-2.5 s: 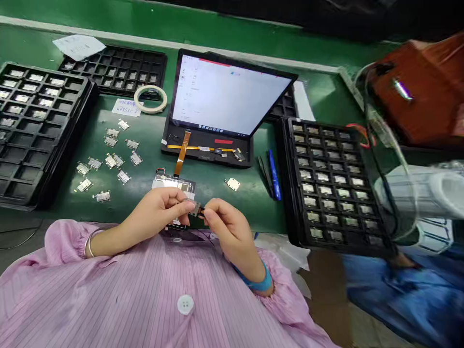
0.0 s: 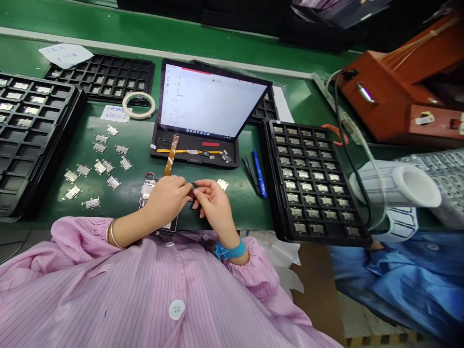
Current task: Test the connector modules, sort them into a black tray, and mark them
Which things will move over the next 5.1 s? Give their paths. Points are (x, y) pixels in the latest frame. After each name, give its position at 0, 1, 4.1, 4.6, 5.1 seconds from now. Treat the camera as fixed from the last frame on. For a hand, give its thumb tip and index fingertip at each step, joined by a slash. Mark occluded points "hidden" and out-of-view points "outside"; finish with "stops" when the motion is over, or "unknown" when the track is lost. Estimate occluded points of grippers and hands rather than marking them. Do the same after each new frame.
left hand: (189, 195)/(189, 193) (177, 206)/(182, 193) unknown

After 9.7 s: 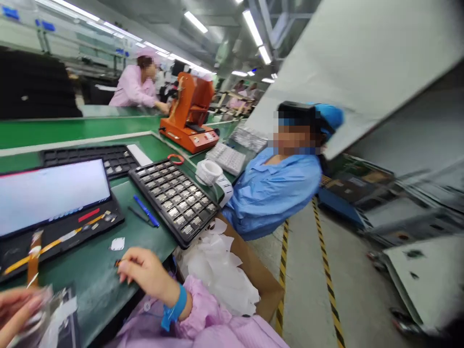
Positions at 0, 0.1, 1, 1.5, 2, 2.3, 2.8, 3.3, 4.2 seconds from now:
silver connector module: outside outside outside outside outside outside outside outside (36, 315)
small black memory card: (117, 263) (122, 252) (115, 234) (115, 234) (127, 233) (99, 245) (99, 244) (72, 273) (71, 295)
right hand: (118, 266)/(122, 272) (122, 258)/(125, 265) (113, 238)/(116, 238) (114, 233)/(121, 238) (127, 235)/(126, 237) (99, 245)/(103, 254) (100, 244)/(101, 253) (74, 273)/(74, 284) (72, 296)/(79, 309)

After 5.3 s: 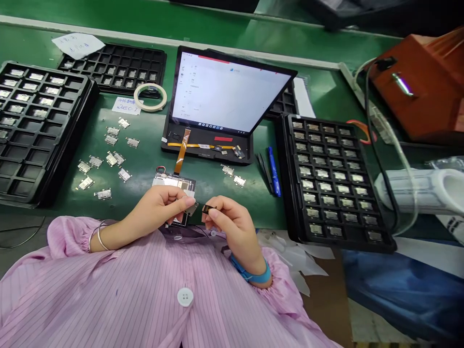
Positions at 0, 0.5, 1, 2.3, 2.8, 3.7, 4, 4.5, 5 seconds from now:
silver connector module: (192, 207) (192, 204) (192, 205) (200, 188) (199, 187) (202, 189) (202, 189) (201, 191) (196, 188)
small black memory card: (207, 209) (204, 207) (201, 208) hidden hidden hidden hidden hidden (203, 190)
left hand: (195, 200)/(184, 213) (195, 195)/(188, 211) (195, 196)/(189, 210) (182, 198)/(188, 188) (182, 197)/(187, 187) (200, 195)/(202, 189) (199, 191)/(199, 192) (200, 198)/(203, 185) (187, 202)/(189, 186)
right hand: (209, 208)/(211, 221) (205, 208)/(203, 220) (203, 208)/(202, 221) (204, 186)/(205, 184) (203, 187)/(203, 184) (207, 187)/(206, 181) stops

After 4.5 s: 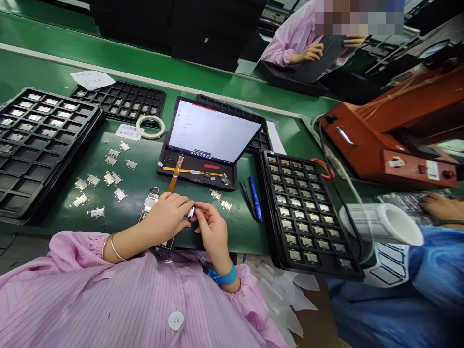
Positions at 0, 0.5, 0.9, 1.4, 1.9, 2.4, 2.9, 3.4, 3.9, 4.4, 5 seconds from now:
silver connector module: (191, 212) (186, 209) (187, 210) (186, 210) (187, 210) (188, 210) (187, 207) (190, 212) (193, 217) (201, 203) (206, 202)
small black memory card: hidden (192, 211) (192, 211) (192, 210) (193, 212) (194, 211) (195, 214) (196, 217) (197, 220) (206, 211) (203, 203)
left hand: (189, 219)/(193, 206) (177, 222)/(180, 206) (177, 223)/(179, 206) (171, 216)/(175, 202) (178, 234)/(181, 216) (176, 225)/(182, 215) (172, 222)/(181, 215) (181, 214)/(185, 203) (188, 212)/(188, 214) (185, 205)/(190, 204) (125, 196)/(119, 194)
right hand: (196, 209)/(193, 204) (196, 210)/(194, 204) (196, 210)/(193, 206) (196, 211)/(192, 207) (196, 211)/(191, 207) (197, 212)/(194, 207) (196, 215)/(181, 211) (189, 219)/(188, 210) (200, 218)/(201, 225) (210, 211)/(209, 214) (202, 202)/(202, 207)

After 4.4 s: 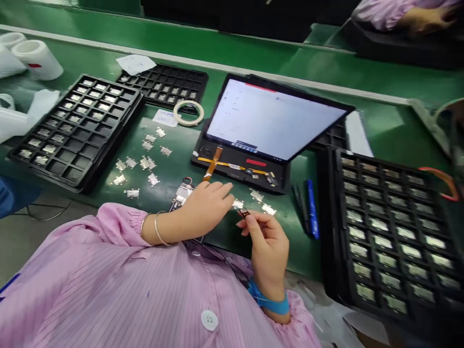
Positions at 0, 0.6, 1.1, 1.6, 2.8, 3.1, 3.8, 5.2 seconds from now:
silver connector module: (238, 204) (244, 203) (250, 203) stops
silver connector module: (153, 180) (153, 181) (209, 213) (208, 215) (222, 208) stops
small black memory card: (244, 214) (241, 204) (224, 217) (221, 221) hidden hidden hidden hidden
left hand: (218, 202)/(224, 202) (157, 184)/(152, 180) (208, 212)/(216, 211) (211, 219)/(216, 206) (204, 210)/(210, 205) (204, 211)/(210, 205) (203, 211)/(211, 206) (209, 212)/(215, 205)
right hand: (249, 215)/(247, 218) (240, 203)/(239, 208) (224, 217)/(224, 212) (223, 221)/(223, 217) (228, 209)/(226, 204) (228, 208)/(226, 203) (226, 208)/(224, 203) (231, 209)/(229, 204)

